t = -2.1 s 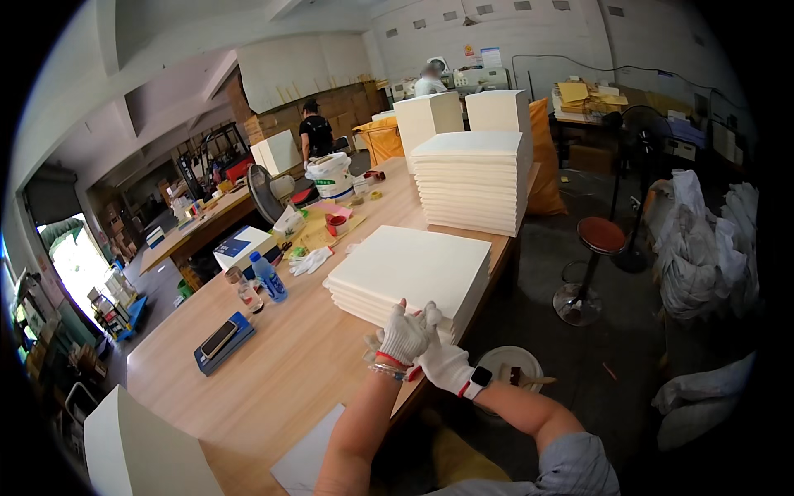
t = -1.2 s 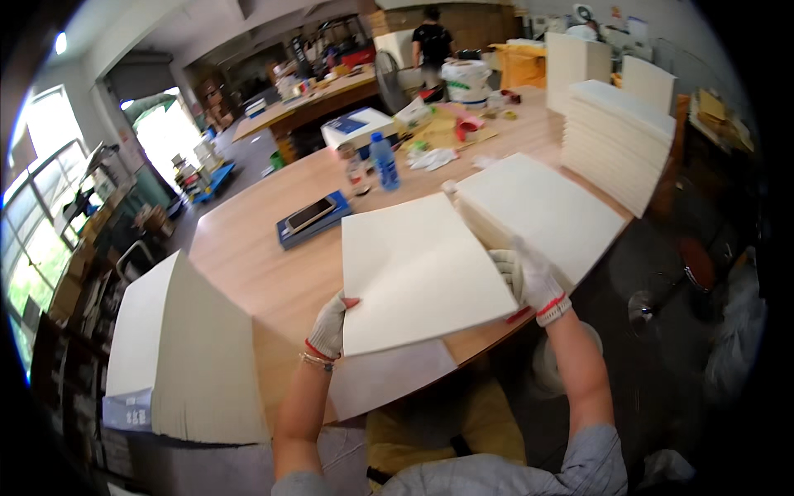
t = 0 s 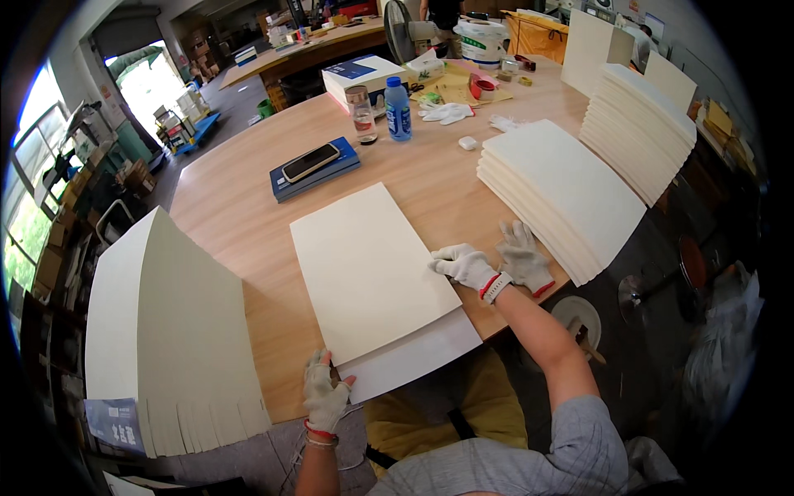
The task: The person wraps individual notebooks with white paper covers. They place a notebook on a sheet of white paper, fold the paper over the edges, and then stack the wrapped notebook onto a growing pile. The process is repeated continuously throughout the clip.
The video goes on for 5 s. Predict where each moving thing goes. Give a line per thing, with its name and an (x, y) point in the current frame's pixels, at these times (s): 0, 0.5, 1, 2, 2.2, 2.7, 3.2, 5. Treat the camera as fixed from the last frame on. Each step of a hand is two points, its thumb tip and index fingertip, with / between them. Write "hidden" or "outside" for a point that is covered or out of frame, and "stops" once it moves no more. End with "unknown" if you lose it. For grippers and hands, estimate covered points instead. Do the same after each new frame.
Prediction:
blue and white cover sheet: (412, 356) (412, 356) (426, 352) (435, 345) (431, 343) (409, 323) (396, 324) (388, 318)
left hand: (351, 380)/(326, 353) (349, 381)/(327, 355) (392, 391)/(378, 338) (374, 374)/(374, 370) (374, 373)/(370, 369) (344, 340)/(339, 336) (345, 329)/(331, 332) (363, 331)/(390, 342)
right hand: (430, 266)/(432, 259) (428, 267)/(433, 261) (434, 295)/(433, 292) (431, 290)/(432, 292) (430, 289)/(432, 292) (431, 293)/(432, 295) (424, 298)/(435, 289) (420, 239)/(419, 258)

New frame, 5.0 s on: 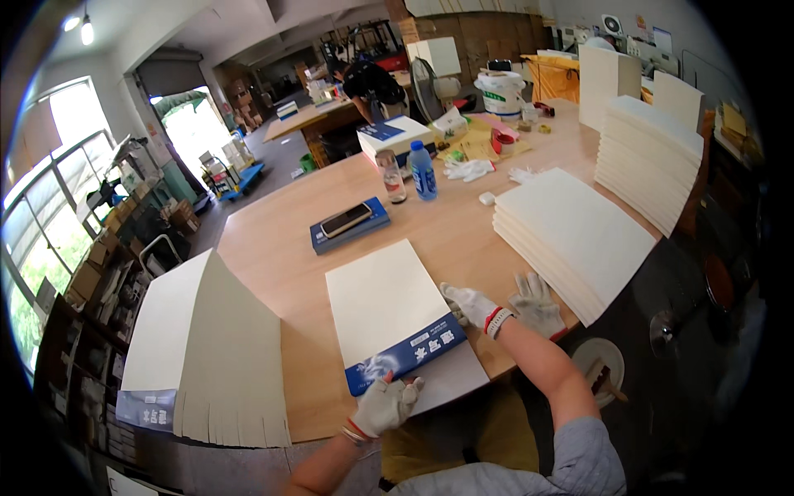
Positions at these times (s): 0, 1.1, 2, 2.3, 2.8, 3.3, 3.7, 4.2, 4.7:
cream paper notebook: (388, 311) (380, 280) (158, 334) (163, 322) stops
blue and white cover sheet: (406, 353) (380, 340) (149, 400) (137, 402) stops
left hand: (386, 367)/(410, 378) (374, 346)/(388, 332) (132, 395)/(122, 405) (147, 412)/(125, 415) (425, 352)/(429, 337) (369, 421)/(352, 397) (380, 425)/(363, 400) (566, 261)/(569, 268) (568, 228)/(573, 236)
right hand: (443, 288)/(443, 305) (431, 249)/(428, 244) (178, 319)/(207, 316) (229, 309)/(243, 315) (438, 433)/(440, 421) (486, 388)/(496, 365) (500, 376)/(507, 354) (570, 358)/(577, 339) (565, 367)/(567, 351)

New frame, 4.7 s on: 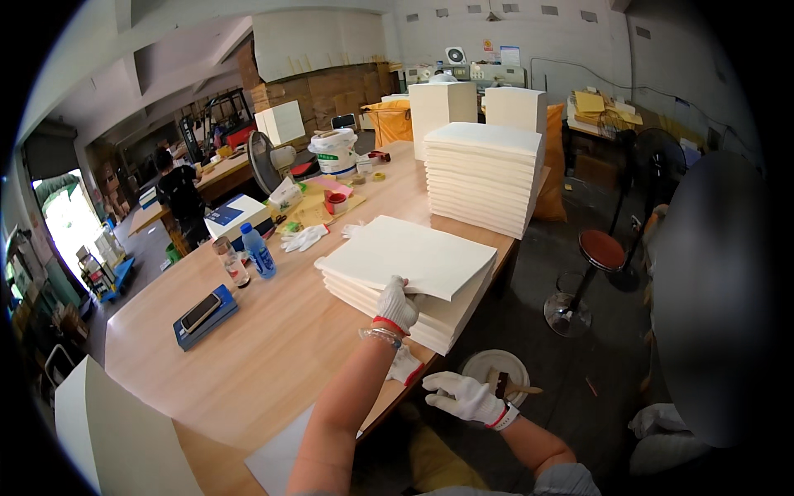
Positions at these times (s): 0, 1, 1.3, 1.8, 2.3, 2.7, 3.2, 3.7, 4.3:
cream paper notebook: (412, 255) (262, 393) (266, 393) (263, 393) (253, 391) (257, 392) (257, 388) (258, 392) (252, 388)
blue and white cover sheet: (279, 456) (279, 456) (279, 456) (279, 456) (302, 450) (306, 446) (282, 429) stops
left hand: (397, 272)/(405, 278) (239, 427)/(238, 427) (267, 477)/(246, 462) (278, 488)/(257, 471) (298, 485)/(269, 455) (286, 480)/(277, 455) (259, 452)/(253, 453) (261, 454)/(246, 434) (269, 443)/(305, 410)
right hand: (430, 399)/(428, 384) (310, 379)/(317, 378) (312, 381)/(319, 380) (309, 385)/(316, 380) (313, 402)/(317, 399) (317, 401)/(318, 400) (317, 412)/(319, 401) (314, 399)/(319, 391) (305, 453)/(287, 446)

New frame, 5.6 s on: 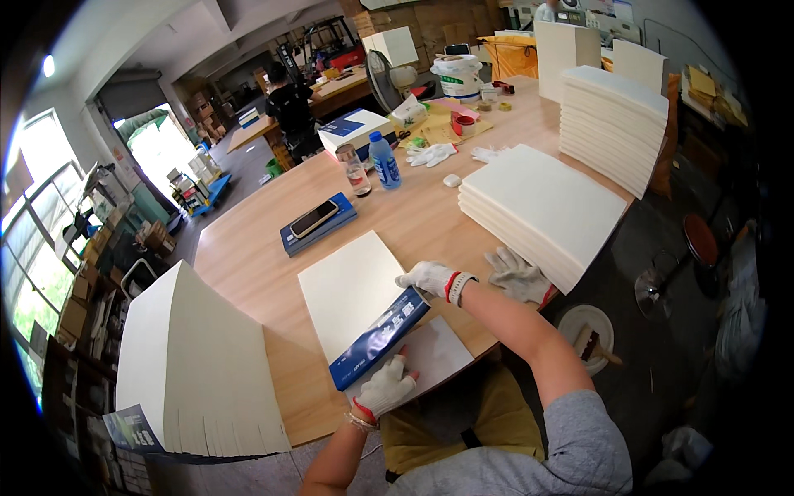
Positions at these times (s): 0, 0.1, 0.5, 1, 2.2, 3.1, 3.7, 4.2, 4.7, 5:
cream paper notebook: (357, 304) (357, 305) (360, 298) (255, 278) (141, 344) stops
cream paper notebook: (548, 201) (548, 201) (548, 201) (548, 201) (548, 201) (548, 201) (534, 187) (381, 303) (371, 309) (369, 307)
blue and white cover sheet: (380, 337) (379, 339) (375, 337) (253, 375) (128, 425) stops
left hand: (412, 376)/(402, 359) (395, 365)/(400, 357) (354, 353)/(364, 345) (252, 393)/(223, 372) (367, 392)/(311, 381) (523, 226)/(543, 236) (488, 209)/(496, 210) (339, 338)/(343, 328) (335, 363)/(323, 357) (359, 405)/(341, 386)
right hand: (396, 280)/(409, 292) (398, 282)/(408, 293) (396, 270)/(396, 278) (329, 274)/(323, 265) (332, 332)/(307, 323) (533, 294)/(537, 277) (553, 270)/(547, 260) (434, 290)/(435, 294) (420, 297)/(424, 295) (421, 299)/(425, 293)

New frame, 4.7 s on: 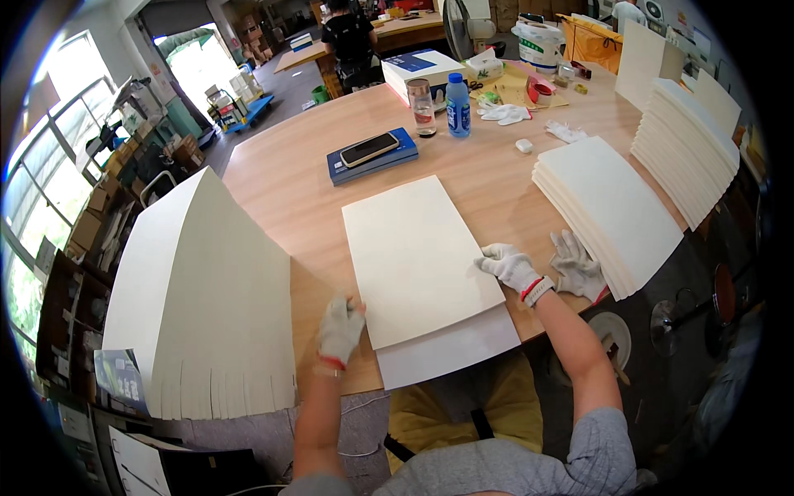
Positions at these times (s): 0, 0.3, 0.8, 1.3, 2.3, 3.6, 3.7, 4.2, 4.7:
blue and white cover sheet: (448, 348) (448, 348) (448, 348) (464, 345) (485, 329) (435, 311) (429, 314) (440, 310) (448, 309)
left hand: (366, 313)/(353, 304) (383, 365)/(368, 341) (382, 366)/(367, 340) (431, 383)/(417, 325) (478, 348)/(477, 338) (379, 329)/(370, 329) (378, 327)/(368, 328) (399, 316)/(452, 291) (406, 315)/(465, 304)
right hand: (474, 260)/(475, 258) (475, 262)/(478, 257) (474, 265)/(481, 263) (478, 292)/(481, 294) (475, 287)/(482, 293) (473, 299)/(475, 290) (469, 299)/(476, 288) (496, 274)/(501, 257) (406, 359)/(385, 337)

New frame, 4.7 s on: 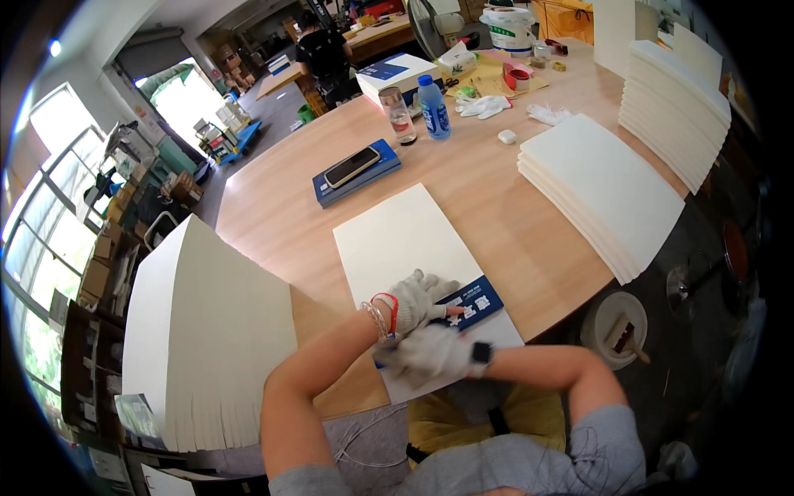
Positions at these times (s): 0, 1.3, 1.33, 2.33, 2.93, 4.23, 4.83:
cream paper notebook: (409, 260) (397, 267) (397, 267) (397, 267) (182, 275) (150, 306) (150, 306)
blue and white cover sheet: (444, 319) (416, 308) (416, 308) (405, 319) (172, 417) (129, 411) (129, 411)
left hand: (407, 329)/(462, 311) (410, 325)/(434, 319) (411, 326)/(434, 319) (384, 334)/(395, 323) (162, 412)/(134, 397) (550, 242)/(556, 241) (599, 193)/(603, 206)
right hand: (411, 371)/(387, 353) (443, 231)/(443, 248) (441, 229)/(440, 246) (439, 249)/(438, 250) (262, 276)/(251, 258) (591, 290)/(600, 277) (599, 316)/(605, 298)

